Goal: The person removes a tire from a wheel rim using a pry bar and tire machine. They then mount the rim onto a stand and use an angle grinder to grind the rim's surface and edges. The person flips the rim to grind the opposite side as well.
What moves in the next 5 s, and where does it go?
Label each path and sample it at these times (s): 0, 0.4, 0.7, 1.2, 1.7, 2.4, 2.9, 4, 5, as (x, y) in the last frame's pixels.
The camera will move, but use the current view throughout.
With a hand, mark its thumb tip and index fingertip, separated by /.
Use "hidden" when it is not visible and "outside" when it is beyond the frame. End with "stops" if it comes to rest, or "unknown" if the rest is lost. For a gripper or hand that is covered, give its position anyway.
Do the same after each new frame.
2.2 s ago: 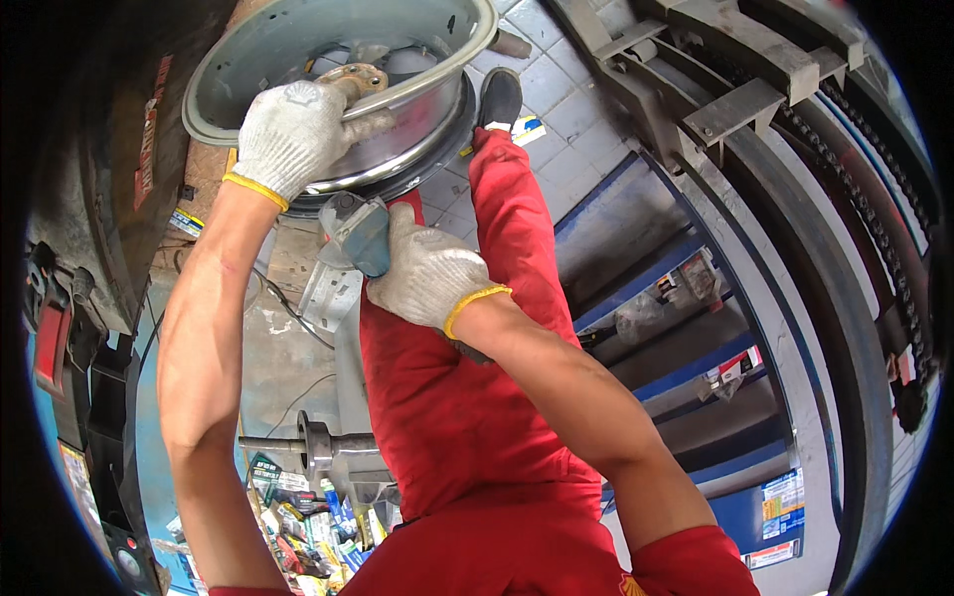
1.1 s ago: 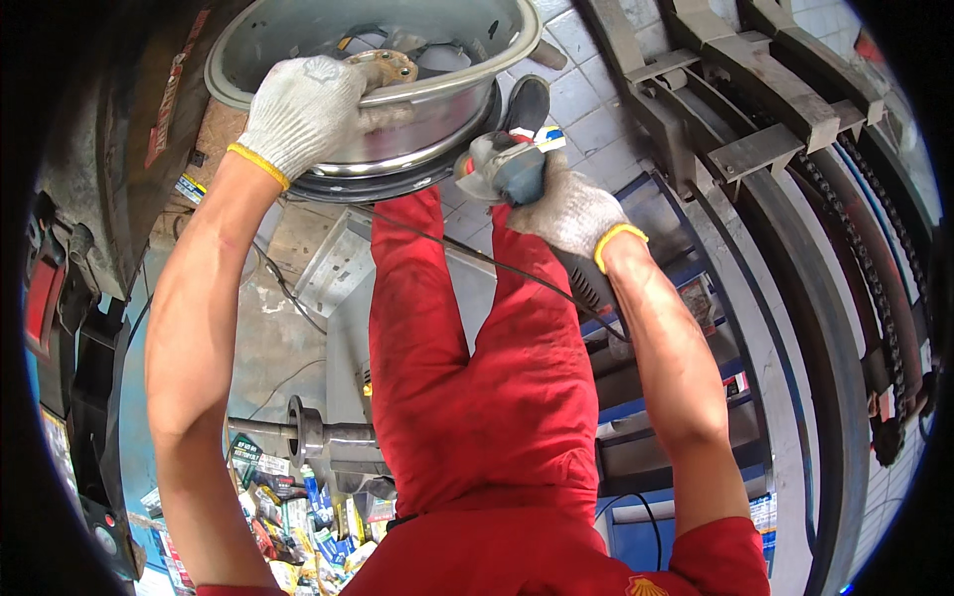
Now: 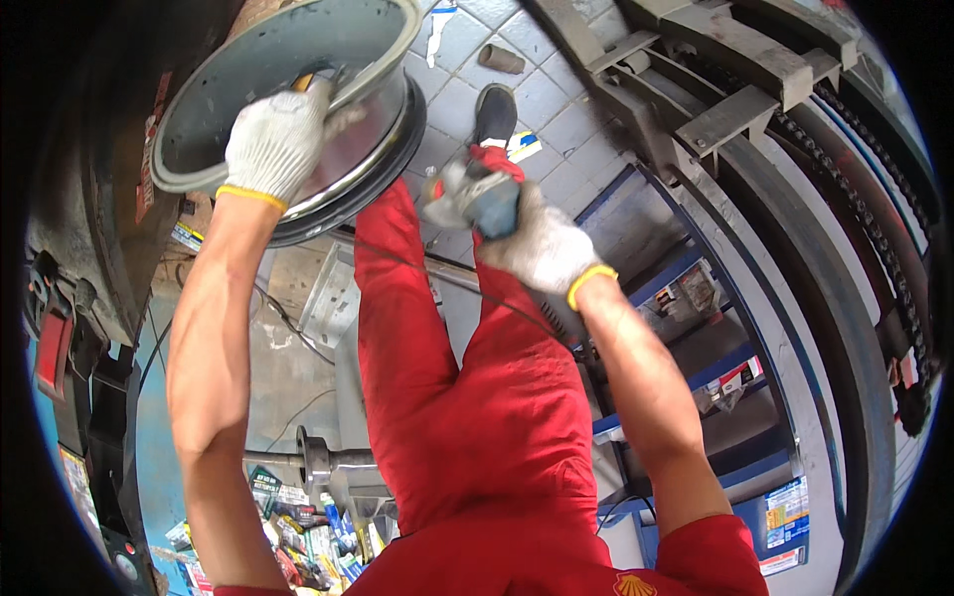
silver alloy wheel rim: (298, 112) (323, 119) (335, 119) (325, 123) (315, 120) (307, 119) (292, 120) (314, 128) (301, 121)
blue-grey angle grinder: (499, 216) (416, 280) (397, 276) (454, 229) (421, 237) (452, 203) (482, 212) (425, 246) (458, 192)
left hand: (354, 111)/(319, 92) (339, 175)/(319, 142) (356, 174)/(332, 147) (324, 182)/(308, 153) (306, 174)/(284, 154) (277, 183)/(253, 168) (330, 130)/(306, 111) (341, 177)/(310, 161) (280, 184)/(246, 178)
right hand: (485, 245)/(527, 197) (423, 305)/(445, 255) (411, 298)/(421, 243) (461, 257)/(479, 210) (431, 271)/(450, 215) (452, 236)/(480, 183) (470, 245)/(508, 192) (434, 278)/(456, 228) (459, 225)/(483, 172)

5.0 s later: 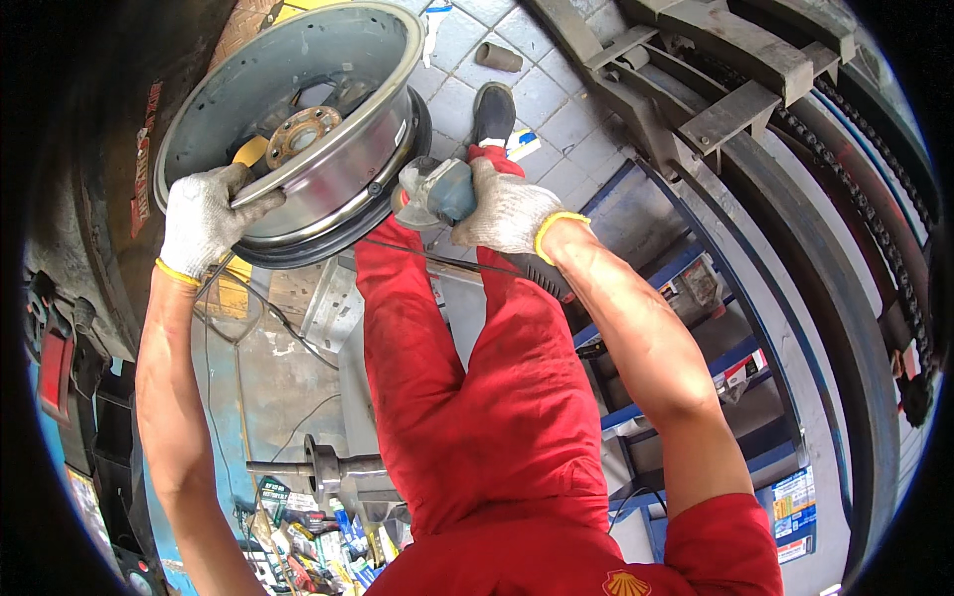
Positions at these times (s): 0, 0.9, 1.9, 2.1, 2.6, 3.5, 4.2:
silver alloy wheel rim: (297, 133) (329, 124) (369, 120) (363, 119) (357, 117) (352, 124) (348, 120)
blue-grey angle grinder: (461, 201) (485, 273) (413, 276) (439, 269) (506, 209) (497, 207) (482, 225)
left hand: (278, 199)/(243, 194) (369, 160)/(338, 142) (378, 204)/(339, 181) (356, 199)/(324, 180) (338, 200)/(305, 179) (320, 209)/(298, 186) (319, 212)/(290, 191)
right hand: (463, 235)/(485, 180) (486, 308)/(507, 255) (419, 302)/(438, 254) (445, 298)/(461, 242) (507, 238)/(529, 189) (496, 240)/(518, 191) (487, 259)/(506, 208)

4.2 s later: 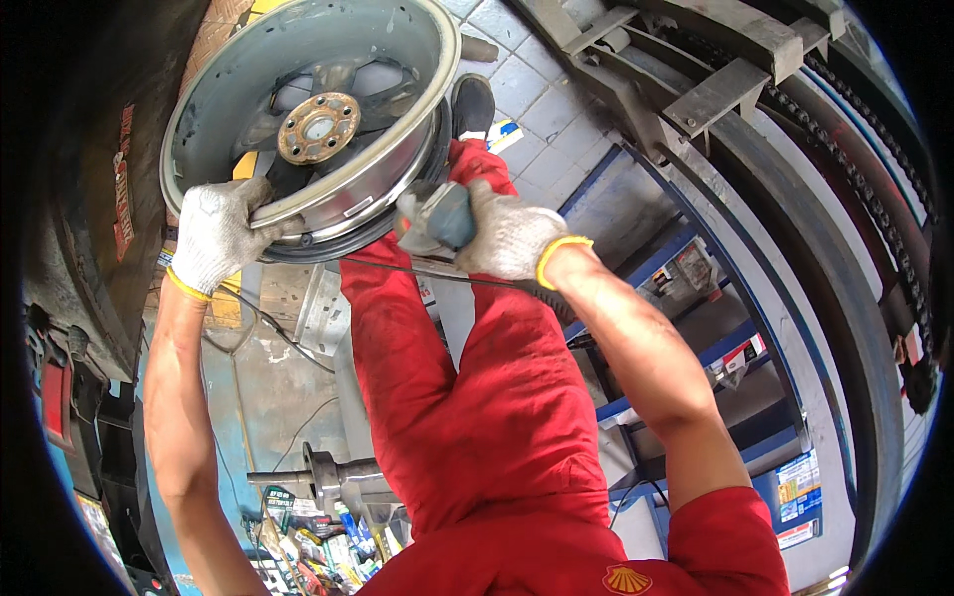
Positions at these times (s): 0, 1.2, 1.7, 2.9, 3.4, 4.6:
silver alloy wheel rim: (312, 128) (316, 138) (320, 139) (321, 140) (303, 143) (307, 102)
blue-grey angle grinder: (458, 223) (474, 296) (449, 298) (439, 256) (470, 213) (276, 249)
left hand: (290, 224)/(259, 206) (308, 223)/(300, 197) (333, 196)/(293, 176) (329, 199)/(292, 180) (288, 214)/(245, 207) (283, 75)/(242, 73)
right hand: (465, 259)/(482, 204) (468, 324)/(484, 269) (449, 324)/(470, 258) (448, 285)/(468, 220) (466, 246)/(489, 190) (390, 178)/(391, 142)

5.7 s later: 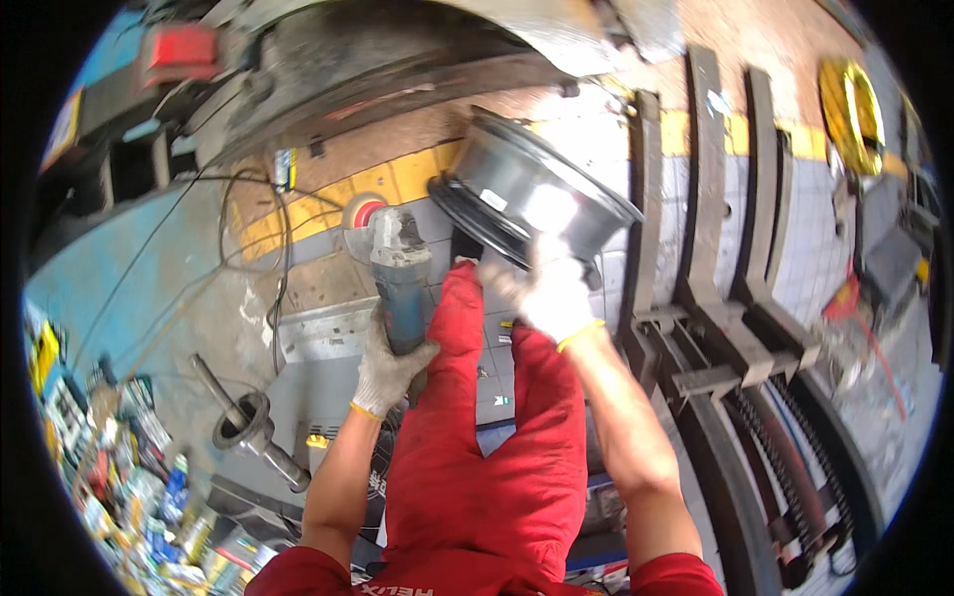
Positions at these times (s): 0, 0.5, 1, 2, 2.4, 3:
silver alloy wheel rim: (532, 197) (526, 177) (530, 180) (536, 189) (530, 188) (527, 219)
blue-grey angle grinder: (400, 283) (315, 278) (315, 250) (338, 225) (345, 220) (345, 220)
left hand: (435, 347)/(399, 303) (363, 303)/(338, 283) (343, 251)/(344, 256) (352, 242)/(338, 251) (433, 216)/(470, 210) (456, 214)/(477, 199)
right hand: (486, 277)/(521, 221) (488, 214)/(502, 172) (508, 222)/(516, 175) (515, 236)/(525, 189) (502, 240)/(510, 192) (518, 300)/(521, 280)

